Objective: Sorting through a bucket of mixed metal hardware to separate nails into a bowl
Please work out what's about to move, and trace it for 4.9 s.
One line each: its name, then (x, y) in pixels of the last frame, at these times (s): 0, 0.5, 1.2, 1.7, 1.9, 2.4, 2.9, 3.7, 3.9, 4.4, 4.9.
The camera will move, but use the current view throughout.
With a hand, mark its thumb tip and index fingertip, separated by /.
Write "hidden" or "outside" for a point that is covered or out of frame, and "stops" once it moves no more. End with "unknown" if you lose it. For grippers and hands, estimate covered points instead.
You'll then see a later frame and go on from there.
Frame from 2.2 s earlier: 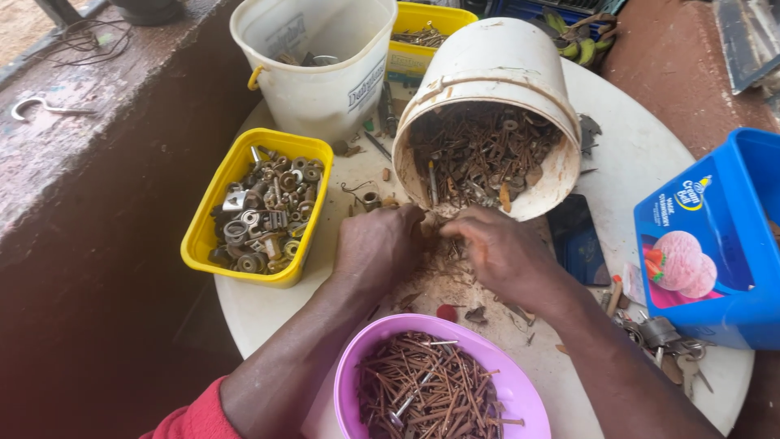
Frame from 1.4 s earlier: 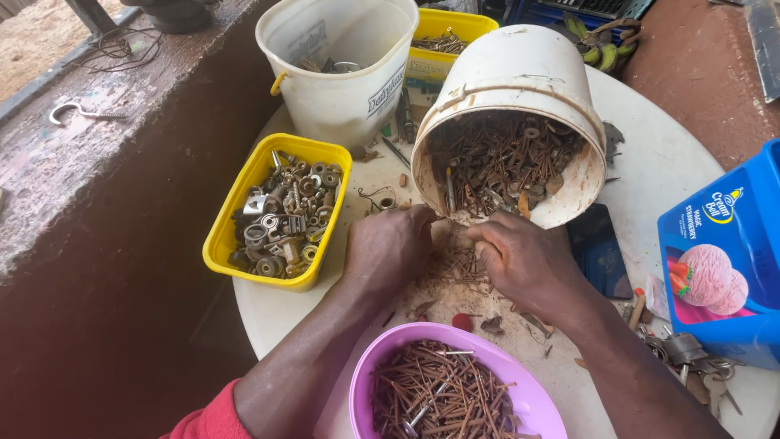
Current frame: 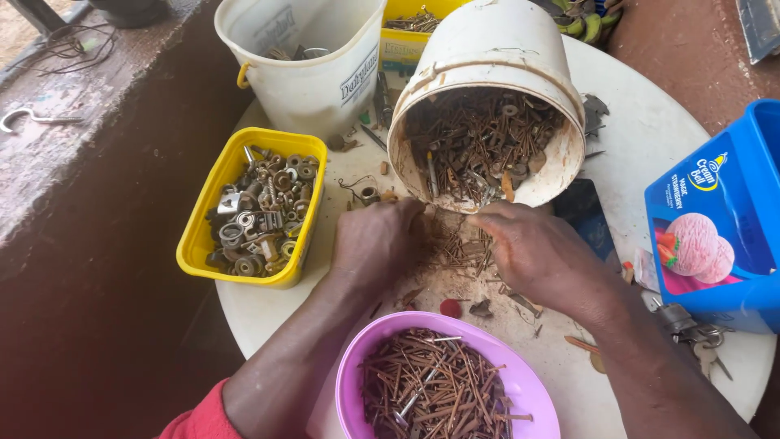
small white plastic block: hidden hidden (494, 226) (494, 226) (494, 226) (494, 226) (481, 240) (492, 257) (494, 261) (500, 270) (500, 270)
left hand: (419, 213)/(408, 227) (428, 223)/(416, 229) (435, 226)/(423, 237) (420, 226)/(436, 204) (421, 231)/(428, 226) (429, 239)/(434, 234) (431, 240)/(440, 238) (417, 216)/(427, 203) stops
right hand: (504, 242)/(471, 218) (524, 236)/(493, 217) (548, 249)/(518, 247) (536, 254)/(506, 217) (527, 256)/(494, 218) (512, 256)/(494, 260) (487, 240)/(478, 234) (480, 255)/(475, 255) (475, 258)/(464, 253) (489, 240)/(474, 218) (486, 235)/(471, 228)

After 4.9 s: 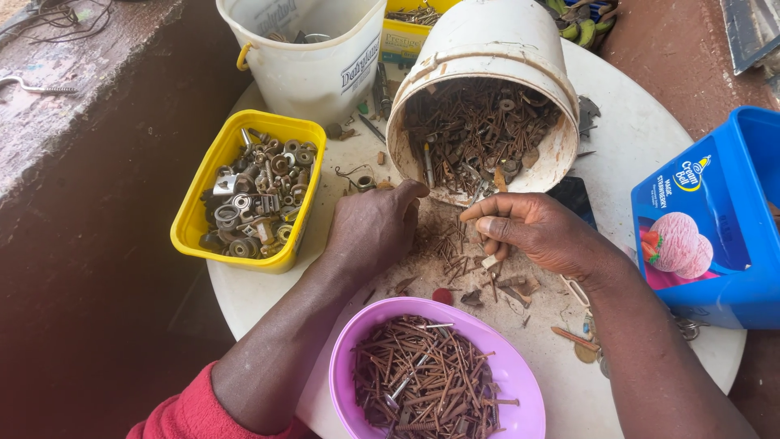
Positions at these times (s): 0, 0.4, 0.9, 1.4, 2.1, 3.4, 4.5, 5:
left hand: (414, 202)/(422, 195) (410, 196)/(415, 188) (408, 192)/(409, 191) (404, 160)/(399, 178) (417, 198)/(411, 199) (400, 190)/(405, 183) stops
right hand: (480, 226)/(466, 219) (502, 234)/(488, 238) (487, 224)/(487, 239) (490, 210)/(480, 218) (460, 210)/(453, 203) (491, 208)/(473, 208) (445, 238)/(438, 243) (466, 221)/(446, 211)

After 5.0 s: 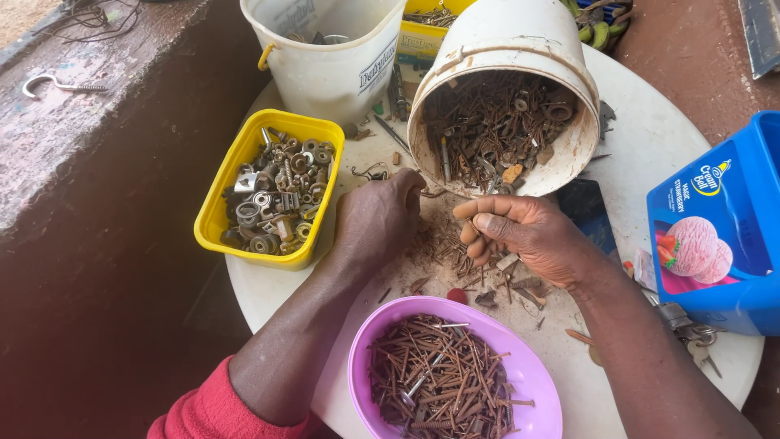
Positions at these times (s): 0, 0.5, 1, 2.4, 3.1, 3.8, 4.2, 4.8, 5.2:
pinch of rusty nails: hidden hidden hidden hidden hidden (467, 262) (478, 237) (455, 307) (504, 289)
left hand: (416, 190)/(420, 188) (409, 192)/(417, 187) (416, 189)/(418, 189) (434, 211)/(431, 207) (412, 198)/(413, 195) (408, 198)/(408, 199) (409, 195)/(409, 197) (401, 197)/(403, 202) (402, 196)/(402, 202)
right hand: (479, 223)/(459, 213) (494, 218)/(475, 210) (459, 247)/(454, 240) (469, 223)/(466, 212) (467, 248)/(461, 243) (458, 252)/(463, 255) (480, 228)/(473, 235) (463, 315)/(454, 315) (455, 296)/(438, 286)

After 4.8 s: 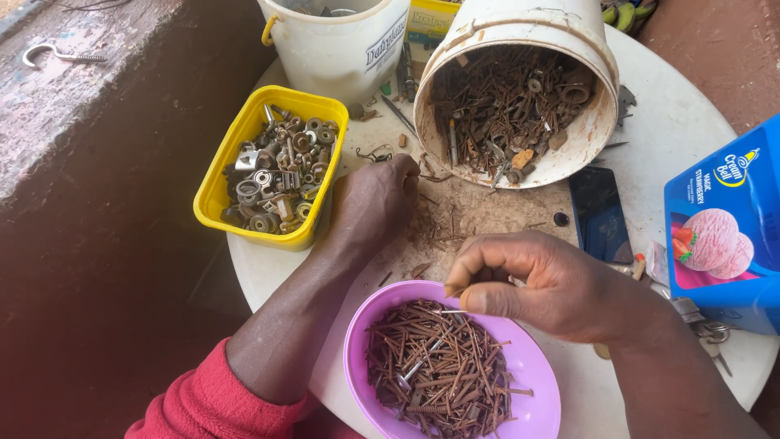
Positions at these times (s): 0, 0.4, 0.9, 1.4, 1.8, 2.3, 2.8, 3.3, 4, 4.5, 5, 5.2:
small white plastic block: hidden hidden hidden hidden hidden hidden hidden hidden (522, 239) (522, 239) (512, 235) (517, 216)
pinch of rusty nails: (456, 293) (508, 275) hidden hidden hidden hidden hidden hidden (475, 326) hidden hidden hidden
handful of rusty nails: hidden hidden hidden hidden (447, 224) (447, 224) (451, 225) (450, 226) (447, 230) (445, 232) (459, 313) (461, 313)
left hand: (406, 179)/(408, 185) (407, 179)/(407, 185) (422, 180)/(423, 178) (422, 210)/(435, 205) (430, 216)/(434, 215) (438, 224)/(436, 224) (438, 228)/(431, 228) (439, 230)/(426, 229) (432, 233)/(424, 228) (441, 241)/(425, 228) (452, 311)/(440, 314) (452, 308)/(450, 307)
right hand: (464, 302)/(454, 301) (456, 281)/(438, 271) (471, 252)/(472, 222) (460, 225)/(463, 232) (463, 240)/(475, 250) (471, 241)/(483, 240) (475, 243)/(483, 245) (473, 247)/(479, 247) (487, 338)/(473, 329) (526, 212)/(516, 215) (519, 249)/(500, 242) (513, 229)/(501, 213)

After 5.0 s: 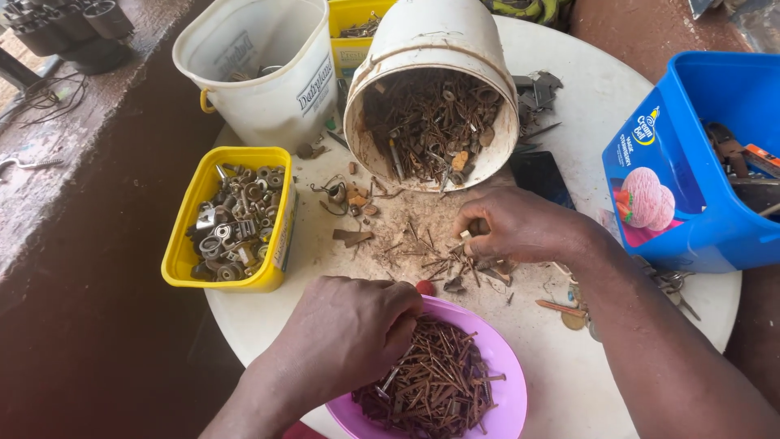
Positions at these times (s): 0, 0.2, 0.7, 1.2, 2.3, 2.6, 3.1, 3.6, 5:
small white plastic block: (466, 234) (457, 216) (448, 232) (366, 221) (245, 274) stops
left hand: (408, 317)/(401, 322) (405, 314)/(407, 314) (455, 423)/(473, 411) (408, 381)/(418, 372) (388, 315)/(390, 312) (389, 260)/(393, 257) (388, 267)/(386, 263) (398, 243)/(396, 238) (406, 251)/(407, 231)
right hand: (474, 246)/(458, 243) (455, 229)/(445, 217) (450, 245)/(437, 229) (360, 240)/(360, 231) (484, 267)/(497, 273) (465, 258)/(475, 264) (481, 224)/(477, 228) (486, 213)/(480, 222) (453, 242)/(456, 238)

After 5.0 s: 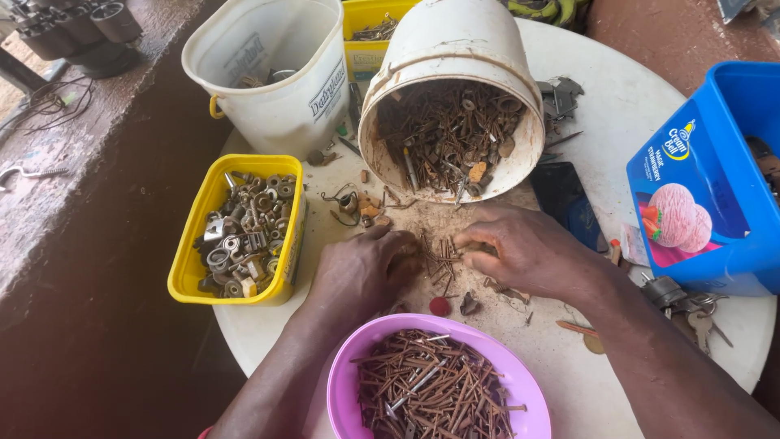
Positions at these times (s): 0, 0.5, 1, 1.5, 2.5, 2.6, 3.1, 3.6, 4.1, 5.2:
small bunch of rusty nails: (442, 262) (442, 262) (442, 262) (425, 251) (468, 225) (477, 259) hidden hidden hidden hidden
left hand: (414, 265)/(415, 243) (392, 249)/(390, 244) (409, 260)/(405, 258) (405, 255)/(400, 244) (388, 249)/(390, 244) (375, 292)/(387, 295) (391, 275)/(398, 262) (415, 249)/(409, 250) (419, 260)/(411, 259) (420, 347)/(400, 353)
right hand: (463, 256)/(467, 252) (463, 238)/(459, 243) (440, 237)/(434, 240) (426, 258)/(428, 248) (474, 237)/(464, 237) (482, 265)/(474, 265) (468, 277)/(449, 244) (443, 266)/(442, 261) (450, 255)/(445, 253) (490, 250)/(477, 244)

